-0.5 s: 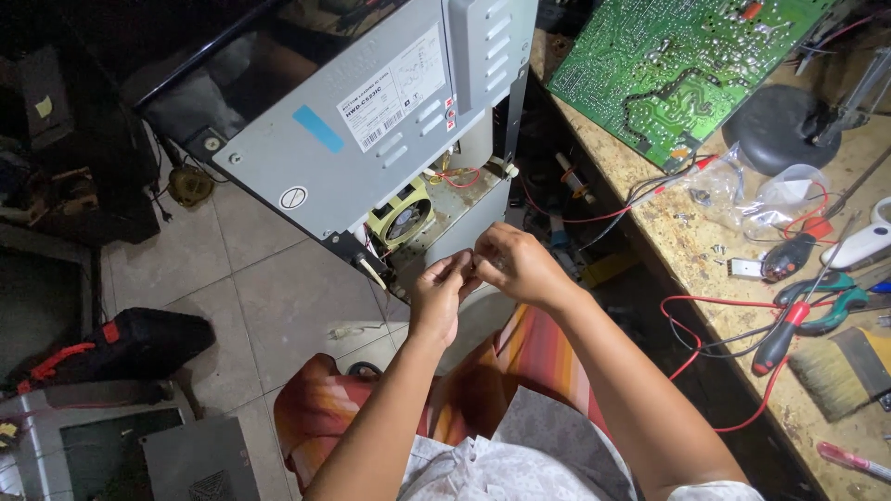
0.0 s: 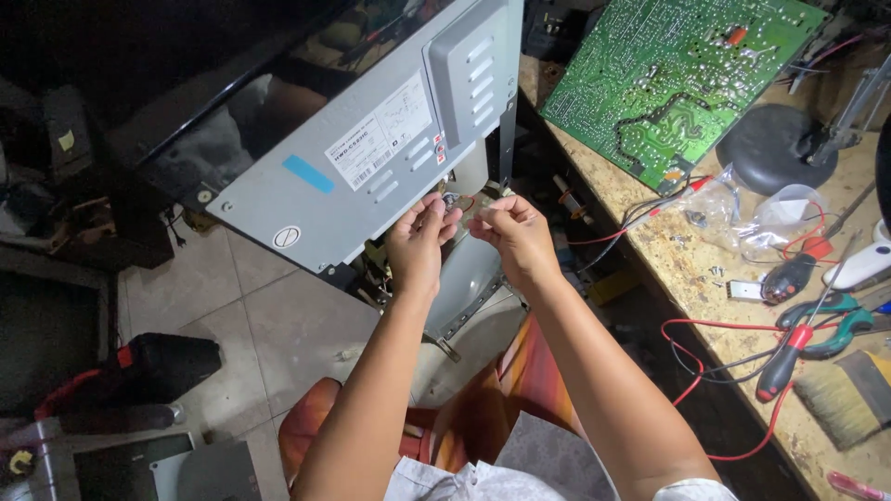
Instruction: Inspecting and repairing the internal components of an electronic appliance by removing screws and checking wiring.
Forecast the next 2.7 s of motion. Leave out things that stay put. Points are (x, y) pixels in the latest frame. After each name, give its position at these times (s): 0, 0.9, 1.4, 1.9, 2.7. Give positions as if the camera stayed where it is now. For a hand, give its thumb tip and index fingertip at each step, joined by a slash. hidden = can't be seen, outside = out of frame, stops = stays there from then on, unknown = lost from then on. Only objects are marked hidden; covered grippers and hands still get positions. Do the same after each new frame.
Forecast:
small metal component with thin wires: (451, 202) (455, 188) (461, 188) (458, 185) hidden
left hand: (440, 204)/(440, 197) (441, 187)/(431, 188) (450, 170)/(436, 174) (443, 171)/(427, 177) (449, 175)/(454, 187)
right hand: (483, 210)/(490, 209) (459, 184)/(461, 182) (459, 181)/(462, 182) (463, 192)/(467, 185) (457, 185)/(477, 181)

